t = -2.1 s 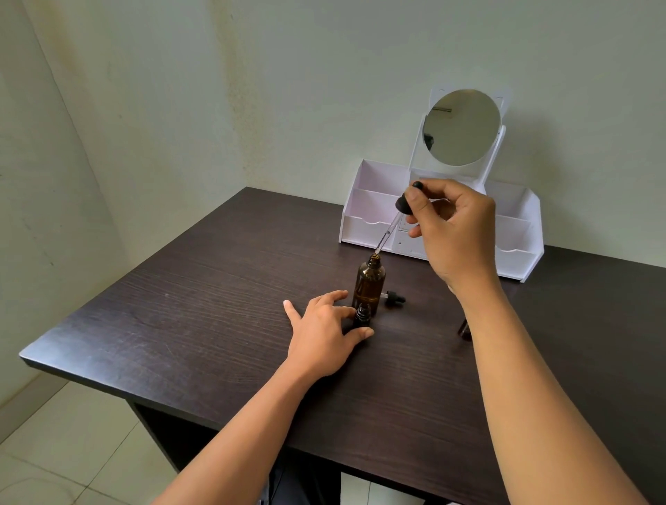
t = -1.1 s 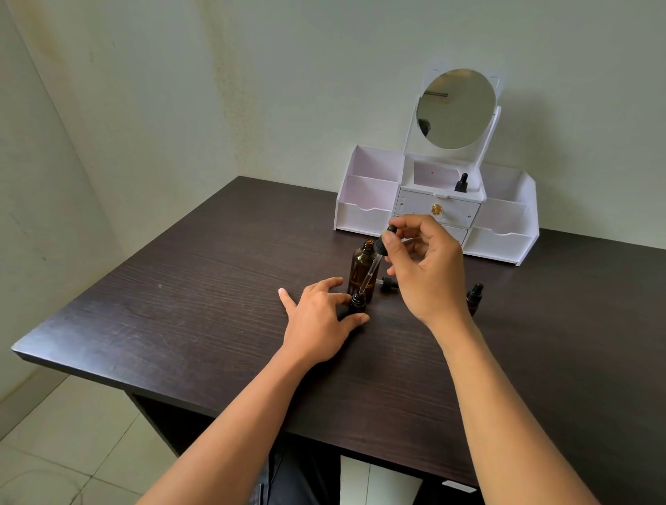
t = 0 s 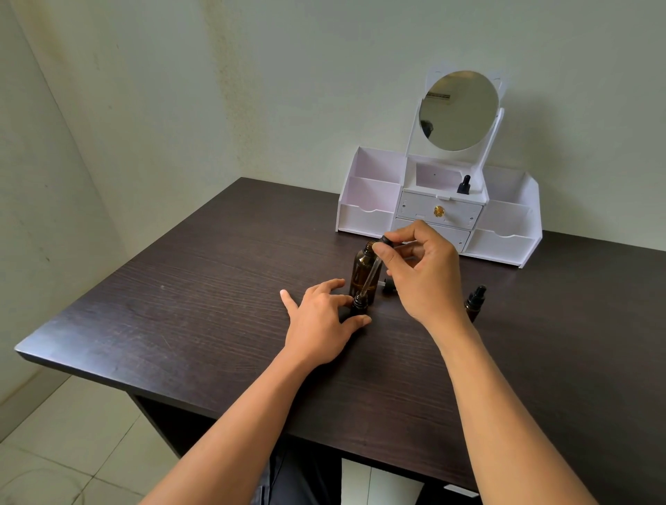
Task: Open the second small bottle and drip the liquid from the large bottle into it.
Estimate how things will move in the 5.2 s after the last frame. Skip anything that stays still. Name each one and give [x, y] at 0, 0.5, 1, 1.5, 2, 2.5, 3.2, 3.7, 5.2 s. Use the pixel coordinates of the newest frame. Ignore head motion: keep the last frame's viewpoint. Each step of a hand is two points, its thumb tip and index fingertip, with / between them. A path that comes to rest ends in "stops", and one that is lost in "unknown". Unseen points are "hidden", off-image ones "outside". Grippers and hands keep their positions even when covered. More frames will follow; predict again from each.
large glass dropper with black cap: [379, 257] [378, 256] [377, 256] [377, 256] [401, 204] [379, 220] [372, 245] stops
right hand: [376, 244]/[385, 237] [374, 245]/[383, 233] [373, 244]/[381, 233] [373, 245]/[381, 234] [403, 190]/[417, 178] [384, 203]/[385, 193] [373, 229]/[370, 228] [370, 230]/[370, 228] [365, 231]/[370, 226]

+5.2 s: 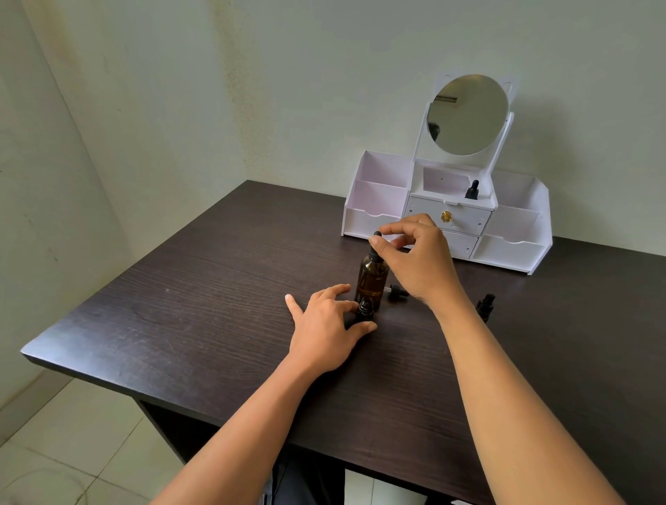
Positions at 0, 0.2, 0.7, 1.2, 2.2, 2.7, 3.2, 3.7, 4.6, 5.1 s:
large glass dropper with black cap: [377, 253] [376, 253] [409, 203] [400, 245] [390, 256] [388, 261] [386, 262] [387, 252] [394, 217] [380, 251]
right hand: [372, 236]/[376, 232] [377, 236]/[376, 232] [423, 179]/[421, 180] [410, 223]/[411, 223] [395, 237]/[398, 225] [382, 246]/[394, 242] [381, 247]/[388, 241] [385, 240]/[395, 221] [393, 223]/[405, 193] [396, 289]/[390, 268]

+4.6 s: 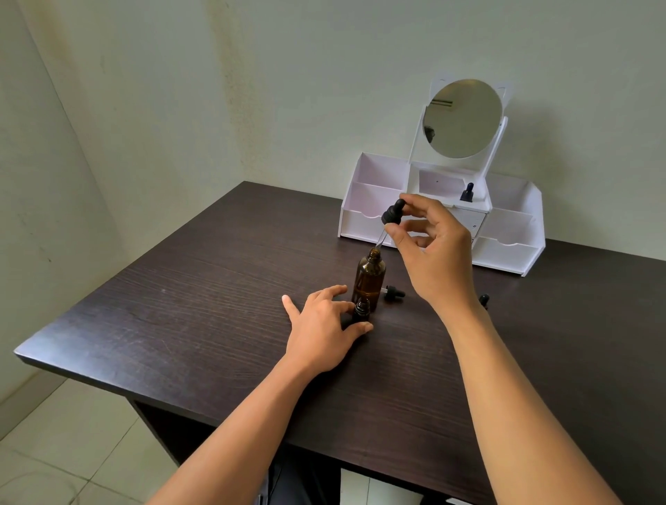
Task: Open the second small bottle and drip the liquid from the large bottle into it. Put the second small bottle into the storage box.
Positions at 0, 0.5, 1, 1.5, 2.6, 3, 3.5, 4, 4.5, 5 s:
large glass dropper with black cap: [390, 219] [376, 251] stops
small amber glass bottle: [358, 313] [358, 313] [358, 314] [358, 314] [355, 317] [356, 316] [355, 319] [378, 309] [470, 181] [456, 177]
small black dropper cap: [392, 294] [393, 293] [392, 281] [369, 279] [365, 299] [364, 301] [365, 299] [392, 288] [491, 165] [468, 158]
left hand: [369, 318]/[357, 299] [369, 318]/[355, 300] [370, 319]/[356, 300] [369, 318]/[356, 300] [368, 318]/[359, 304] [370, 318]/[358, 304] [369, 318]/[362, 304] [375, 325]/[359, 304] [380, 294]/[357, 268] [379, 294]/[358, 268]
right hand: [389, 224]/[401, 195] [392, 290]/[387, 269] [389, 278]/[386, 259] [369, 276]/[358, 264] [350, 297]/[369, 279] [368, 293]/[359, 284] [353, 302]/[355, 290] [374, 284]/[386, 288] [483, 166]/[482, 159] [466, 164]/[462, 156]

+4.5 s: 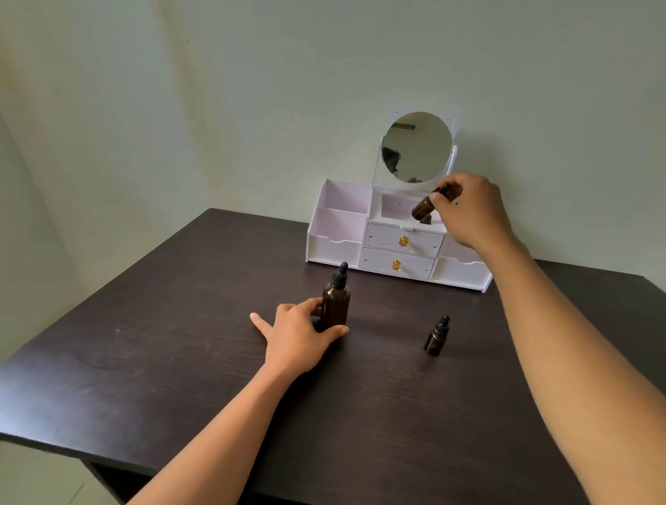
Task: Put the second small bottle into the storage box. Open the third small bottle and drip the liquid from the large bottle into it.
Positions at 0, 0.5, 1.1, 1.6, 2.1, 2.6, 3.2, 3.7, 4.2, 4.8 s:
small amber glass bottle: [424, 208] [414, 202] [408, 214] stops
small black dropper cap: [441, 193] [423, 185] [413, 203] [410, 213] stops
small amber glass bottle: [435, 343] [435, 343] [435, 343] [435, 343] [435, 343] [433, 343] [325, 352] stops
small black dropper cap: [442, 326] [442, 326] [442, 326] [442, 326] [442, 326] [440, 322] [334, 331] [328, 333] stops
left hand: [347, 320]/[324, 294] [346, 320]/[325, 293] [345, 318]/[324, 292] [345, 319]/[325, 293] [346, 321]/[325, 294] [347, 324]/[322, 293] [349, 359]/[328, 341] [343, 356]/[333, 343] [343, 356]/[329, 348] [344, 356]/[326, 347]
right hand: [435, 193]/[434, 186] [422, 189]/[418, 182] [413, 207]/[406, 207] [423, 200]/[407, 192] [442, 231]/[434, 224] [429, 322]/[431, 304] [312, 329]/[333, 324] [316, 341]/[318, 321] [331, 330]/[312, 286] [324, 321]/[323, 308]

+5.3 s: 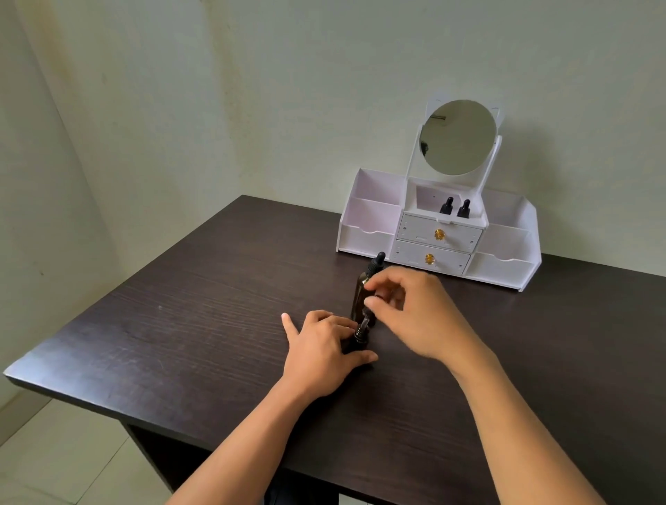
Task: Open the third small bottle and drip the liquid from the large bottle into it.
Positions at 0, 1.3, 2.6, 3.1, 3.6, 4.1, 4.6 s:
small black dropper cap: [368, 313] [394, 309] stops
right hand: [368, 299]/[365, 290] [383, 254]/[381, 250] [375, 252]/[376, 245] [372, 251]/[377, 245] [373, 251]/[374, 250] stops

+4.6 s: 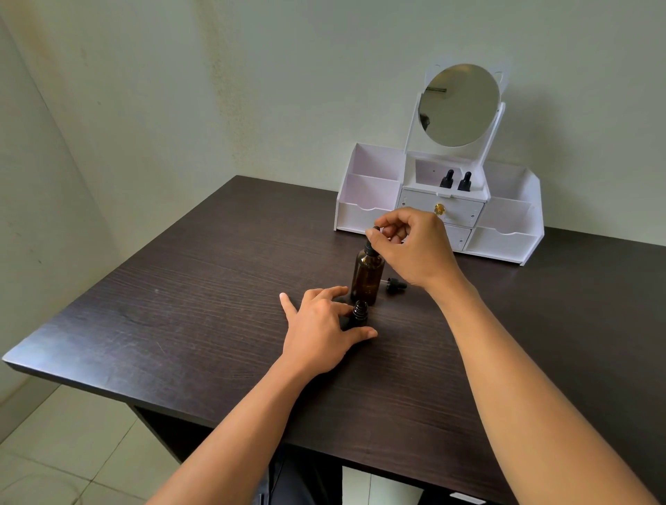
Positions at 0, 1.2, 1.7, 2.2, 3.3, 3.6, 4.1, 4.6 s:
large glass dropper with black cap: [371, 247] [373, 247] [400, 195] [400, 236] [381, 258] [381, 261] [399, 223] [387, 213]
right hand: [371, 229]/[374, 226] [370, 227]/[372, 226] [411, 170]/[409, 170] [409, 215]/[415, 207] [386, 235]/[389, 236] [374, 249]/[387, 243] [397, 215]/[416, 200] [390, 204]/[396, 191]

